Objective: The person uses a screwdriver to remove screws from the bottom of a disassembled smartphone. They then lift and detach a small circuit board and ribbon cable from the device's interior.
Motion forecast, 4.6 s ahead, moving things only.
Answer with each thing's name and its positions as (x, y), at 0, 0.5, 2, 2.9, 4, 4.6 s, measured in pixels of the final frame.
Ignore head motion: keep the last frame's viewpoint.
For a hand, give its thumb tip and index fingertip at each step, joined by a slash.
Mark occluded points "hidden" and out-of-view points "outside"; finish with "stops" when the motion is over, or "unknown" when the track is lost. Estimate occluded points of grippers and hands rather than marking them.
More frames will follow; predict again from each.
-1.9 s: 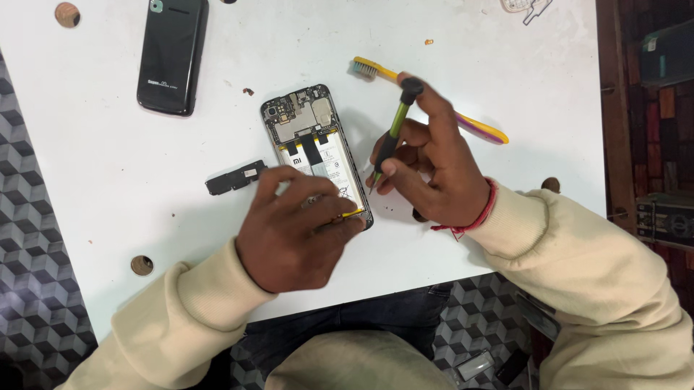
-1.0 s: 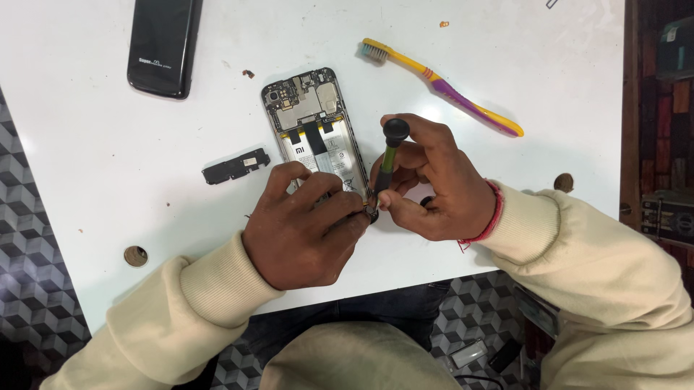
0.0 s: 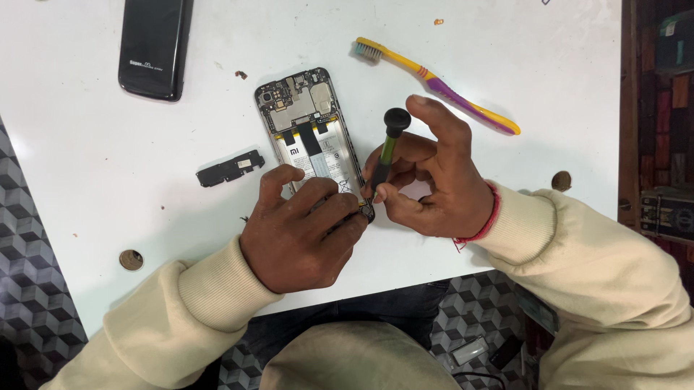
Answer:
green and black screwdriver: (386, 155) (389, 153) (390, 181) (391, 180) (391, 179) (387, 189)
right hand: (381, 188)/(409, 107) (383, 186)/(414, 111) (379, 204)/(405, 153) (380, 202)/(407, 147) (379, 201)/(405, 147) (376, 207)/(399, 163)

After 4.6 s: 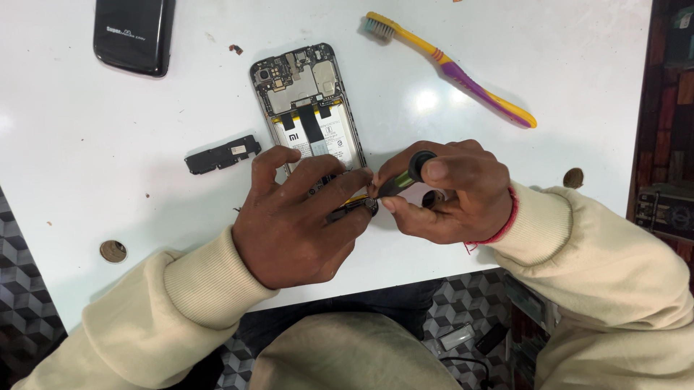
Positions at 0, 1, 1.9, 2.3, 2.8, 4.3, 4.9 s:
green and black screwdriver: (399, 182) (413, 148) (408, 154) (411, 138) (408, 114) (390, 72) (361, 41)
opened smartphone with exposed battery: (313, 135) (313, 135) (313, 135) (313, 135) (313, 135) (303, 164) (293, 171)
left hand: (351, 217)/(351, 215) (351, 221)/(354, 218) (349, 226)/(354, 219) (347, 225)/(355, 221) (343, 234)/(352, 226) (336, 264)/(345, 251) (342, 260)/(346, 250)
right hand: (384, 201)/(418, 156) (397, 181)/(439, 108) (388, 176)/(439, 114) (391, 168)/(449, 98) (383, 141)/(454, 65) (360, 102)/(446, 39) (339, 70)/outside

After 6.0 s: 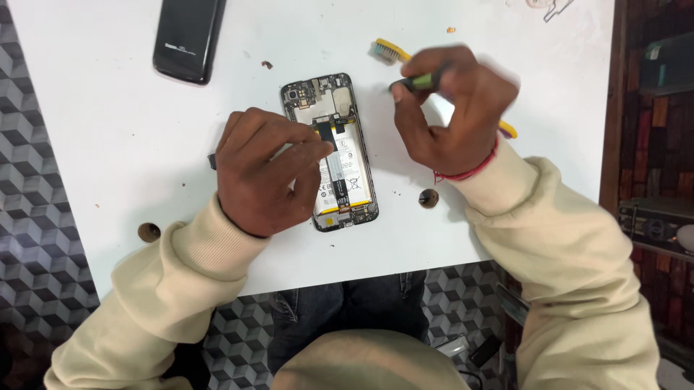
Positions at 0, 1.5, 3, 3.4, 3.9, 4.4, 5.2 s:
green and black screwdriver: (421, 81) (358, 91) stops
small black speaker board: (213, 161) (320, 168) (338, 204) (336, 202) (340, 201) (339, 201) (351, 198)
left hand: (300, 158)/(321, 152) (319, 182)/(333, 152) (303, 211)/(314, 205) (314, 221)/(315, 202) (313, 210)/(316, 215) (322, 220)/(314, 201) (317, 205)/(308, 205)
right hand: (406, 86)/(450, 60) (345, 195)/(340, 176) (367, 213)/(362, 193) (362, 214)/(364, 194) (364, 210)/(363, 194) stops

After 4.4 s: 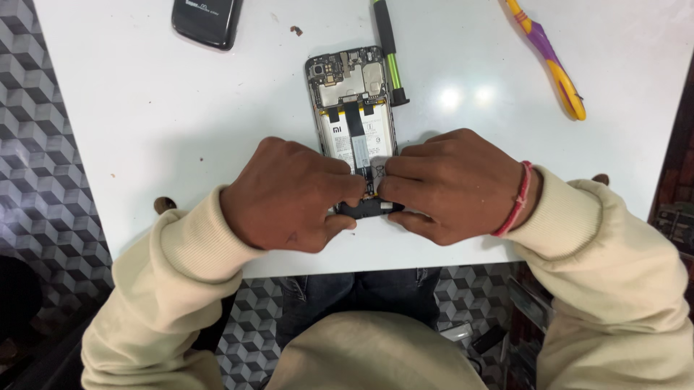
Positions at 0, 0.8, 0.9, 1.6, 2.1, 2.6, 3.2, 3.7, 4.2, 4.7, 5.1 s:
small black speaker board: (369, 207) (382, 203) (381, 204) (379, 204) (375, 203) (375, 200) (373, 194) (372, 196) (346, 163) (337, 147) (338, 146)
left hand: (348, 224)/(340, 203) (343, 207)/(334, 210) (346, 208)/(340, 210) (348, 215)/(342, 209) (341, 213)/(338, 211) (335, 205)/(330, 209) (339, 199)/(343, 190) (354, 185)/(318, 220) (305, 174)/(286, 195) (290, 166)/(275, 191) (295, 163)/(281, 183)
right hand: (394, 218)/(392, 196) (395, 214)/(396, 191) (391, 217)/(395, 192) (398, 207)/(391, 187) (397, 197)/(400, 193) (395, 199)/(398, 192) (402, 196)/(389, 184) (405, 201)/(387, 186) (405, 190)/(401, 175) (394, 200)/(388, 194) (389, 200)/(391, 191)

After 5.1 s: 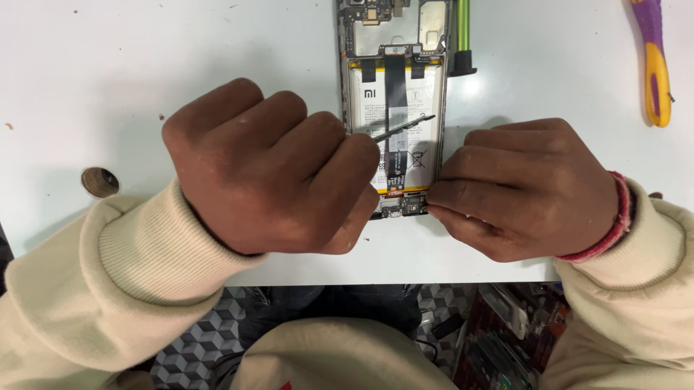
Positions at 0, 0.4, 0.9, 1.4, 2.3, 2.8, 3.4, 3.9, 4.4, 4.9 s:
left hand: (327, 146)/(307, 173) (348, 130)/(313, 168) (344, 135)/(322, 163) (342, 134)/(328, 153) (346, 135)/(317, 166) (344, 126)/(312, 171) (345, 124)/(313, 172) (346, 124)/(317, 176) (340, 139)/(312, 181) (343, 133)/(316, 178)
right hand: (432, 206)/(438, 196) (434, 203)/(434, 194) (432, 205)/(437, 195) (433, 200)/(439, 193) (430, 200)/(436, 197) (441, 192)/(444, 193) (443, 192)/(443, 191) (438, 199)/(440, 188) stops

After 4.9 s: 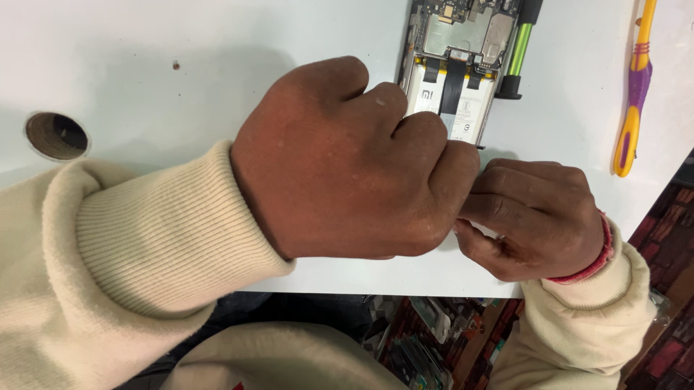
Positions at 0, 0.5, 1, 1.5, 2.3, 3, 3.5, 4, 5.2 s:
small black speaker board: (479, 147) (482, 144) (482, 144) (482, 148) (466, 126) (436, 134) (439, 136) (442, 136) (443, 133)
left hand: (410, 134)/(375, 175) (405, 131)/(373, 174) (398, 129)/(370, 174) (402, 143)/(372, 177) (412, 130)/(383, 167) (399, 221)/(368, 218) (407, 231)/(364, 230) (414, 217)/(387, 220) (423, 215)/(395, 214)
right hand: (449, 213)/(460, 206) (450, 208)/(459, 206) (446, 211)/(457, 206) (446, 221)/(451, 218) (455, 209)/(455, 203) (453, 206)/(458, 198) (450, 210)/(463, 201) (472, 214)/(462, 207) (472, 215)/(458, 206)

